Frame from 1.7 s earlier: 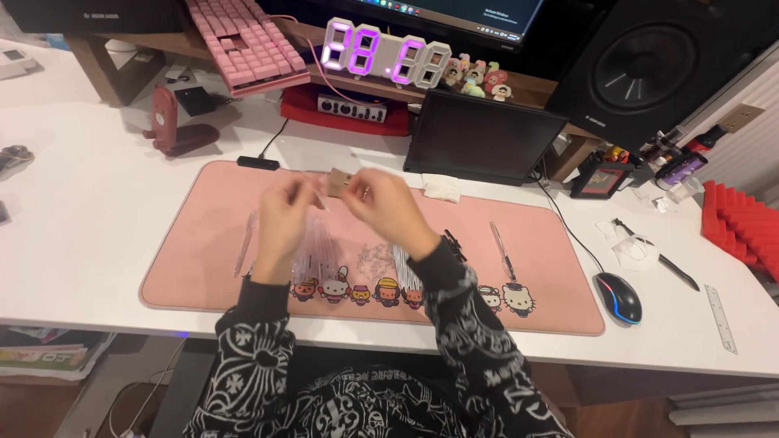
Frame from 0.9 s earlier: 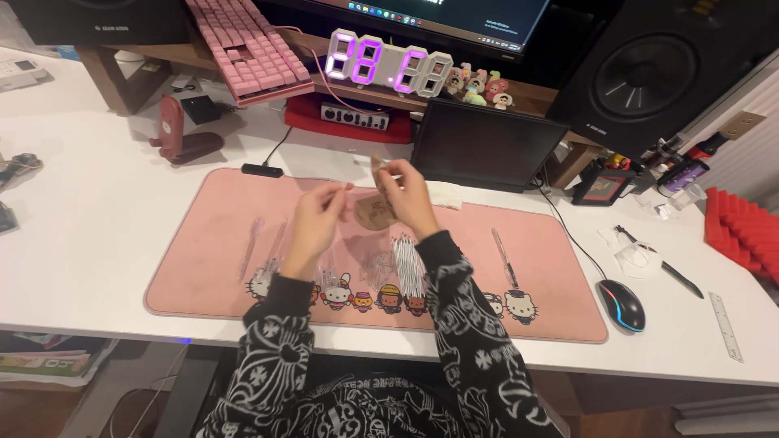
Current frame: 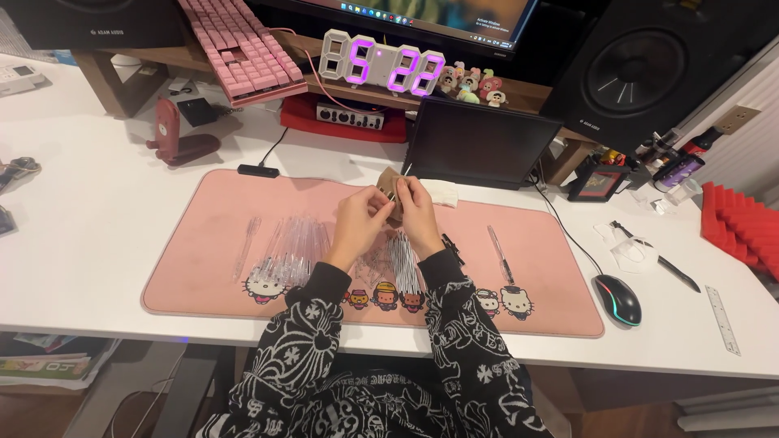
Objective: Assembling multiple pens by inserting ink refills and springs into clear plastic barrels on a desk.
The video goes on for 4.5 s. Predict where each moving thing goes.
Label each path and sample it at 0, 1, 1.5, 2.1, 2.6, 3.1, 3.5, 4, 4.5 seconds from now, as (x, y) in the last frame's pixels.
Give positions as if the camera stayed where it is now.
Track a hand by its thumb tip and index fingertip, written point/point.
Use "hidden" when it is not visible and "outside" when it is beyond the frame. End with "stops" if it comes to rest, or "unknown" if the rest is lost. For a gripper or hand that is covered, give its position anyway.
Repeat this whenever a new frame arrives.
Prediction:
white ink refill: (400, 184) (399, 182) (402, 186) (400, 178) (400, 179) (403, 189) (397, 192) (360, 180) (346, 175)
left hand: (391, 206)/(388, 204) (385, 199)/(384, 202) (392, 204)/(391, 209) (387, 200)/(386, 203) (388, 201)/(389, 207) (395, 205)/(396, 209) (386, 200)/(387, 202) (363, 176)/(361, 178) (359, 179)/(364, 181)
right hand: (399, 182)/(390, 187) (397, 182)/(391, 185) (405, 181)/(395, 184) (393, 184)/(387, 188) (396, 182)/(389, 184) (406, 178)/(399, 182) (415, 176)/(408, 178) (392, 184)/(389, 188) (395, 183)/(392, 187)

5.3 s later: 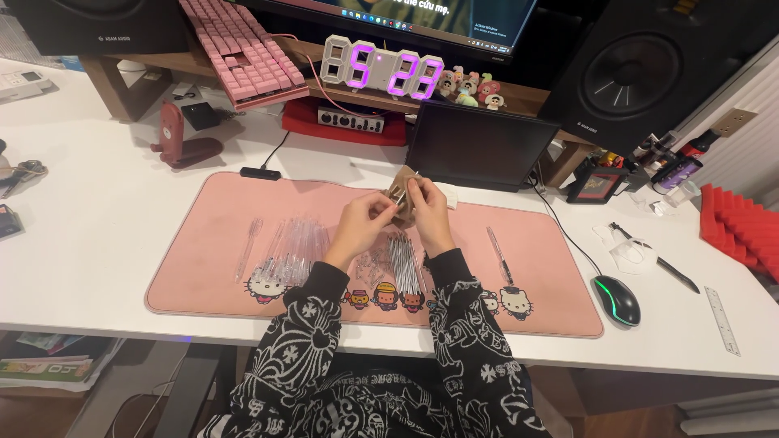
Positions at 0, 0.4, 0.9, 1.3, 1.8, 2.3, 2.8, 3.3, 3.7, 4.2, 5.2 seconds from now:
brown cloth with logo: (402, 195) (390, 193) (397, 194) (398, 194) (406, 192) (376, 205) stops
clear plastic pen barrel: (248, 248) (248, 248) (248, 248) (248, 248) hidden hidden hidden hidden hidden (326, 222) (374, 234)
left hand: (397, 209)/(398, 207) (390, 204)/(395, 205) (393, 204)/(398, 205) (396, 209)/(400, 209) (383, 208)/(387, 207) (390, 214)/(392, 213) (275, 200)/(264, 195) (264, 224)/(248, 229) (261, 225)/(248, 224) (340, 181)/(340, 177) (391, 220)/(396, 215)
right hand: (411, 182)/(403, 186) (393, 188)/(385, 190) (404, 184)/(395, 184) (405, 184)/(400, 188) (419, 181)/(422, 174) (402, 184)/(393, 184) (417, 179)/(415, 173) (417, 178)/(415, 174) (420, 180)/(418, 172) (431, 177)/(441, 160) (426, 176)/(435, 160)

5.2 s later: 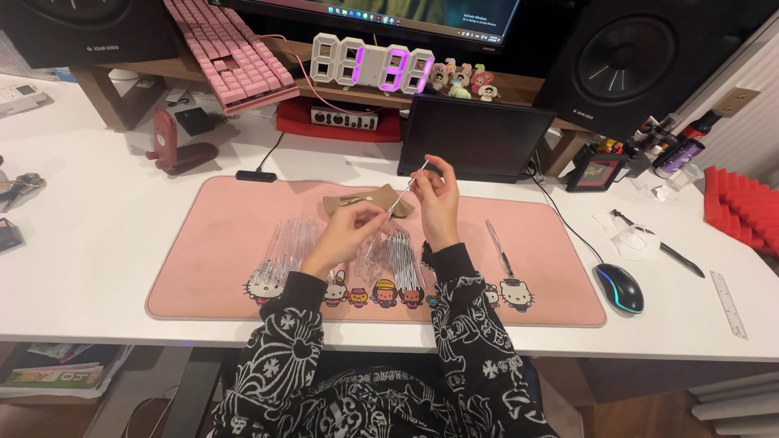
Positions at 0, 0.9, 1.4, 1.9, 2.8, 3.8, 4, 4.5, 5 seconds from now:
white ink refill: (407, 189) (368, 226) (364, 228) (359, 227) hidden hidden hidden (240, 257) (240, 257)
clear plastic pen barrel: (369, 234) (367, 231) (363, 232) (359, 232) hidden hidden hidden (241, 254) (241, 254)
clear plastic pen tube: hidden hidden hidden hidden hidden hidden hidden (370, 212) (327, 180)
small black pen part: hidden hidden hidden hidden hidden (457, 258) (460, 256) (406, 207) (328, 165)
left hand: (387, 218)/(392, 213) (376, 203)/(379, 200) (371, 200)/(376, 196) (359, 193)/(363, 189) (250, 233)/(238, 238) (252, 229)/(241, 235) (253, 228)/(239, 232) (376, 209)/(377, 210) (329, 184)/(331, 187)
right hand: (420, 173)/(428, 156) (377, 191)/(376, 181) (372, 196)/(368, 186) (407, 194)/(403, 180) (460, 261)/(466, 264) (462, 261)/(465, 265) (461, 264)/(465, 262) (400, 220)/(403, 213) (348, 185)/(351, 176)

